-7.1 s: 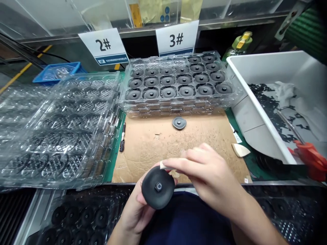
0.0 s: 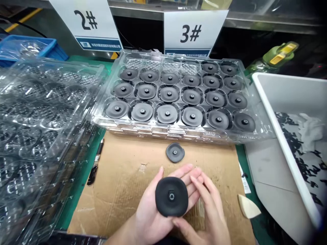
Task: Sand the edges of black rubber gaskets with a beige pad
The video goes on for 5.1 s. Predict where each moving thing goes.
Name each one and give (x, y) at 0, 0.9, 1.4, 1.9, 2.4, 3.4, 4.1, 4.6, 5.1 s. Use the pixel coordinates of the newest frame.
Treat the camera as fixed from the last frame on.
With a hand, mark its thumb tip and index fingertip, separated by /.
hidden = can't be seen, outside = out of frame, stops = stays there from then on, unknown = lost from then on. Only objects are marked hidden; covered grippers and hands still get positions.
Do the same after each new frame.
black rubber gasket: (172, 197) outside outside outside outside (124, 236) outside outside outside
left hand: (164, 168)/(191, 164) (153, 208)/(194, 211) outside outside outside (106, 240)/(124, 207) outside outside outside
right hand: (177, 214)/(194, 178) outside/(194, 233) outside outside outside (162, 226)/(154, 213) unknown

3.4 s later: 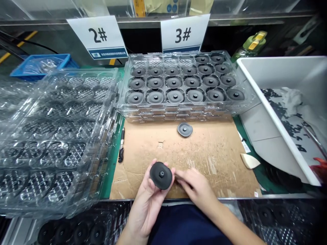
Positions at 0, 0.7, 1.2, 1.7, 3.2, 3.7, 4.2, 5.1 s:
black rubber gasket: (161, 176) (170, 194) (197, 202) (208, 219) hidden hidden (172, 199) (174, 206)
beige wedge-shaped sanding pad: hidden (174, 223) (216, 198) (210, 214) (235, 217) outside (192, 163) (143, 193)
left hand: (150, 176)/(155, 162) (174, 201)/(170, 171) (195, 211)/(188, 174) (205, 207)/(201, 183) unknown
right hand: (184, 175)/(177, 168) (184, 217)/(166, 205) (228, 214)/(206, 197) (230, 204)/(206, 196) outside/(204, 241) outside (200, 165)/(186, 159) (165, 227)/(147, 208)

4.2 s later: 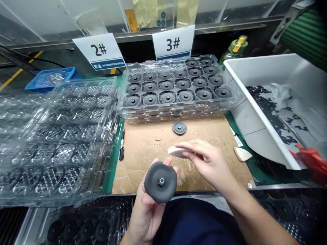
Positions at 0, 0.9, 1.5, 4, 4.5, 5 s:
black rubber gasket: (161, 182) (161, 186) (162, 190) (127, 206) (153, 179) (178, 175)
beige wedge-shaped sanding pad: (177, 151) (134, 169) (187, 166) (116, 187) (152, 175) (183, 165)
left hand: (148, 192)/(156, 161) (145, 184)/(154, 165) (143, 194)/(162, 168) (113, 218)/(140, 184) (150, 187)/(156, 161) (171, 177)/(180, 159)
right hand: (186, 154)/(173, 149) (150, 196)/(136, 182) (191, 167)/(183, 159) (127, 192)/(111, 193) (183, 169)/(172, 169) (192, 163)/(174, 167)

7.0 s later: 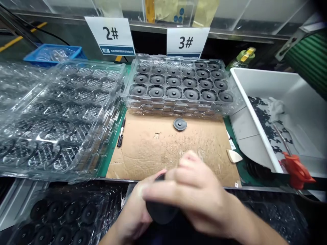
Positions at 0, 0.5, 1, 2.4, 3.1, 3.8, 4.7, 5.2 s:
black rubber gasket: hidden (173, 184) (194, 186) hidden (150, 197) (156, 193) (161, 213) (63, 155)
beige wedge-shaped sanding pad: (143, 190) (189, 161) (189, 175) (157, 191) (177, 159) stops
right hand: (161, 210)/(138, 198) (192, 162)/(186, 154) (224, 184)/(205, 183) (179, 208)/(161, 195) (183, 161)/(179, 151) (167, 197)/(161, 188) (186, 176)/(181, 173) (209, 154)/(203, 151)

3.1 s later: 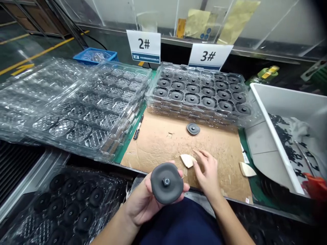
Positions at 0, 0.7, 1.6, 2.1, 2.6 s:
black rubber gasket: (167, 183) (170, 183) (173, 203) (99, 136) (99, 136)
left hand: (154, 183)/(172, 164) (174, 203)/(159, 155) (175, 206)/(170, 193) (89, 134)/(87, 134) (158, 144)/(155, 129)
right hand: (194, 163)/(192, 153) (181, 187)/(176, 179) (198, 175)/(194, 172) (220, 162)/(214, 159) (252, 154)/(242, 141)

